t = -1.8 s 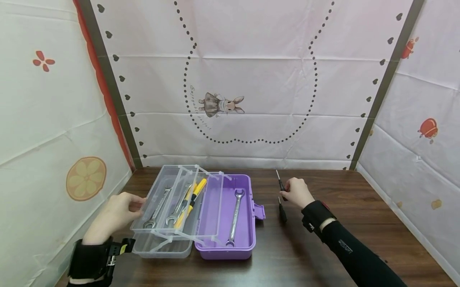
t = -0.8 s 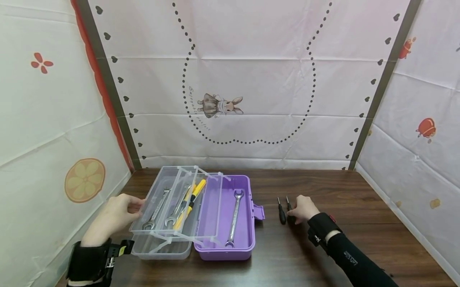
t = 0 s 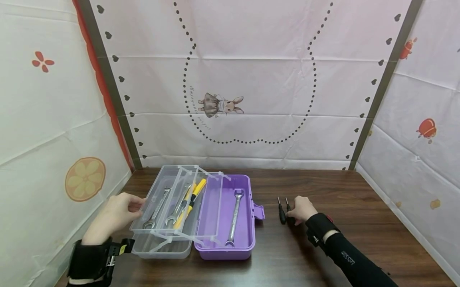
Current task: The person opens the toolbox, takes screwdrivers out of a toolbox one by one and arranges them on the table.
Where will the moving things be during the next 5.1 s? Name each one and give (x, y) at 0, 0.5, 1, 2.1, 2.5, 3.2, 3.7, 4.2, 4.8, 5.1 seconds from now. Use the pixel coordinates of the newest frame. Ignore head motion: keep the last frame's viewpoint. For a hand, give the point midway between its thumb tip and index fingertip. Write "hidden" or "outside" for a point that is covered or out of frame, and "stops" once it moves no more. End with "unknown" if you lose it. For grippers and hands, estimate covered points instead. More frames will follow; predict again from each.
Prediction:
yellow-handled screwdriver: (193, 199) (193, 199) (193, 199) (193, 199) (193, 199) (193, 199) (201, 196) (202, 196) (216, 186) (229, 178)
right hand: (281, 214) (281, 207) (269, 187) (215, 186) (201, 187) (194, 188) (202, 189) (202, 188) (217, 177) (234, 177)

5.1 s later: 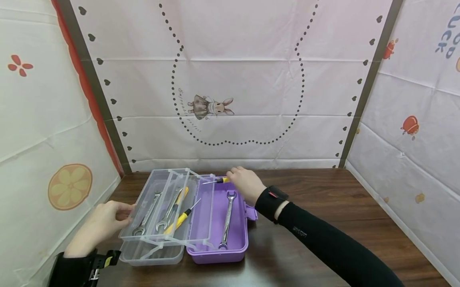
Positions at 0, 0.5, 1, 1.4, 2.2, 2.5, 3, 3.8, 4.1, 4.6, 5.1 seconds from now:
yellow-handled screwdriver: (221, 180) (253, 170) (280, 183) (288, 197) (288, 209) (288, 209) (288, 210) stops
right hand: (226, 179) (250, 176) (272, 188) (280, 201) (280, 213) (280, 214) (279, 214) (277, 195) (269, 182) (245, 180) (214, 191)

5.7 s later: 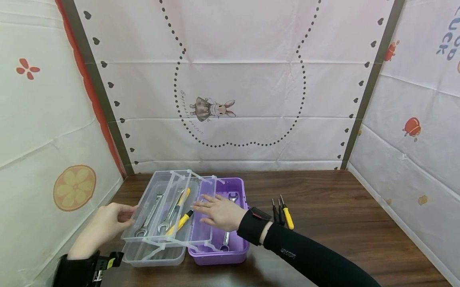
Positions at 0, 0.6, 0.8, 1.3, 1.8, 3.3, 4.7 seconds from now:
yellow-handled screwdriver: (185, 218) (183, 221) (184, 223) (191, 226) (196, 217) (282, 207) (295, 213)
right hand: (187, 212) (176, 221) (177, 223) (183, 221) (188, 213) (272, 205) (286, 208)

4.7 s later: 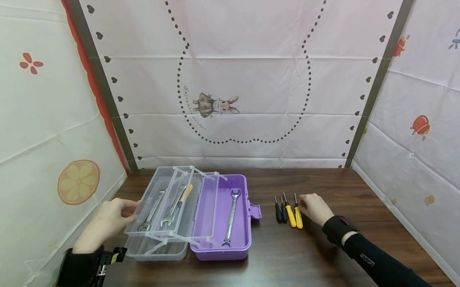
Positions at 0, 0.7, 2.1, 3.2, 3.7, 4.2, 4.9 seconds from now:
left hand: (131, 211) (131, 210) (132, 230) (131, 220) (131, 221) (131, 226) (132, 228)
right hand: (289, 206) (287, 210) (235, 207) (243, 206) (242, 206) stops

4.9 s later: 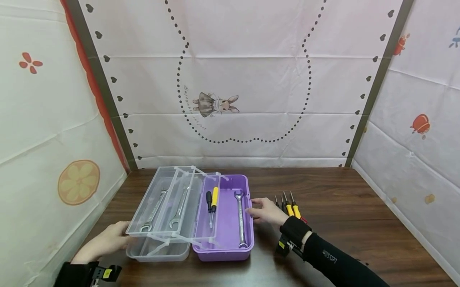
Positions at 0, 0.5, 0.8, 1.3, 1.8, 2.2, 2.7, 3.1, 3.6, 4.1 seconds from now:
small black screwdriver: (210, 206) (210, 206) (210, 206) (210, 206) (208, 208) (204, 208) (215, 195) (237, 177) (263, 180) (271, 200)
left hand: (132, 228) (132, 206) (134, 209) stops
right hand: (240, 204) (232, 197) (213, 194) (201, 198) (203, 197) (198, 199) (211, 193) (231, 183) (254, 184) (262, 202)

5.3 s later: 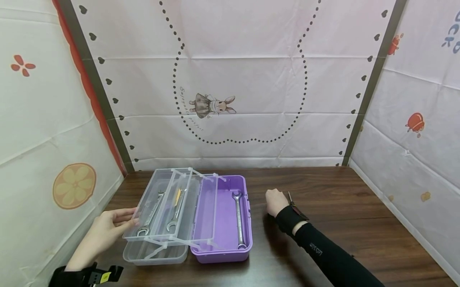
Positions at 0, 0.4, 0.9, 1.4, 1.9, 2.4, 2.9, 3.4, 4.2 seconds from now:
left hand: (132, 215) (132, 214) (132, 214) (128, 214) (130, 227) (132, 235) (132, 228) (131, 231) (131, 238)
right hand: (260, 200) (249, 196) (237, 208) stops

